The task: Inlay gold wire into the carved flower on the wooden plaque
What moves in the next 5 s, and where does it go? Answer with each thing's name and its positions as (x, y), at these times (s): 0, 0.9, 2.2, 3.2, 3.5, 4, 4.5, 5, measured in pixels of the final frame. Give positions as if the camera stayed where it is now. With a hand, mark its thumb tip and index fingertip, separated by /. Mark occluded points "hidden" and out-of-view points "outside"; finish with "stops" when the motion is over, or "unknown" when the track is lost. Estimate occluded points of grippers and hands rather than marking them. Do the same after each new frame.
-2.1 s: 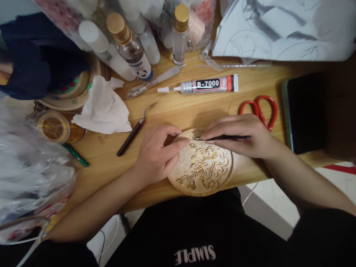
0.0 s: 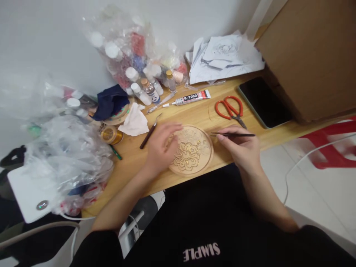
black tweezers: (233, 134) (226, 140) (216, 143) stops
left hand: (174, 136)/(181, 130) (209, 172)/(205, 141) (197, 158)/(196, 144) stops
right hand: (216, 136)/(219, 133) (215, 141)/(212, 136) (207, 146)/(203, 141) stops

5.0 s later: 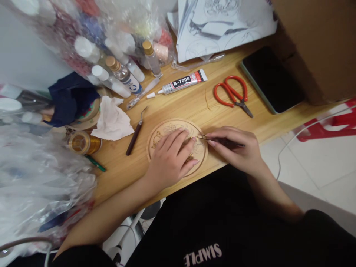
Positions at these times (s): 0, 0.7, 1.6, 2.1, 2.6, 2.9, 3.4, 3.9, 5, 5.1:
black tweezers: (222, 141) (223, 141) (220, 126) (219, 126) (217, 127) (217, 127) (218, 126) (218, 127) (219, 131) (219, 132)
right hand: (210, 143)/(206, 139) (210, 143)/(207, 138) (210, 134)/(205, 134) (211, 133)/(205, 135) (209, 135)/(202, 137) (210, 135)/(202, 136) (209, 134)/(202, 135) (208, 135)/(202, 136) (207, 137)/(203, 136) (207, 138)/(202, 137)

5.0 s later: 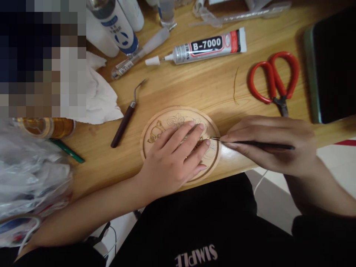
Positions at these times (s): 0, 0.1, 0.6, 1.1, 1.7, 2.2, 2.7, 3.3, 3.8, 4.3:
black tweezers: (253, 143) (253, 144) (251, 150) (250, 152) (254, 149) (254, 149) (254, 145) (252, 135) stops

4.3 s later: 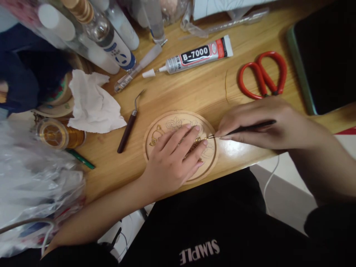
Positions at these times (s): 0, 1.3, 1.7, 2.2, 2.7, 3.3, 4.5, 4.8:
black tweezers: (243, 129) (244, 140) (262, 145) (241, 158) (235, 158) (231, 158) stops
right hand: (226, 141)/(221, 140) (229, 143)/(224, 146) (231, 144)/(227, 144) (220, 149)/(222, 141) (214, 147)/(215, 143) (212, 148)/(211, 143) (211, 149)/(209, 146) (211, 151)/(208, 151)

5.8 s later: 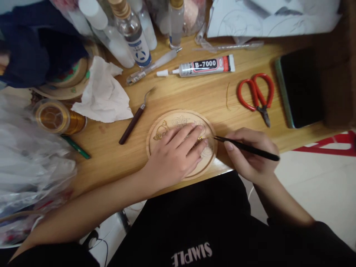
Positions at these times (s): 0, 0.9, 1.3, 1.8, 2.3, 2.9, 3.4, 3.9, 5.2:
black tweezers: (246, 148) (240, 148) (240, 148) (241, 146) (242, 130) (242, 128) (242, 137) (245, 145) (239, 143)
left hand: (200, 155)/(206, 141) (199, 153)/(208, 140) (199, 153)/(207, 141) (199, 154)/(206, 141) (200, 154)/(206, 141) (199, 154)/(205, 141) (199, 154)/(206, 141) (200, 155)/(207, 142) (201, 157)/(204, 149)
right hand: (224, 145)/(226, 138) (222, 150)/(225, 139) (222, 149)/(224, 140) (223, 149)/(223, 140) (223, 139)/(222, 138) (222, 137)/(222, 135) (223, 140)/(223, 141) (226, 148)/(224, 148) (222, 145)/(219, 145)

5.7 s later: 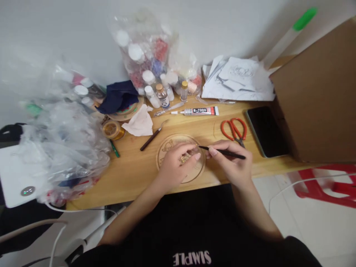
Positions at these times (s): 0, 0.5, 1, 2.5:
black tweezers: (222, 152) (239, 149) hidden hidden
small piece of gold wire: (199, 148) (194, 120) hidden hidden
left hand: (197, 153)/(199, 149) (191, 118)/(199, 133) unknown
right hand: (209, 150)/(209, 150) (208, 140)/(212, 130) unknown

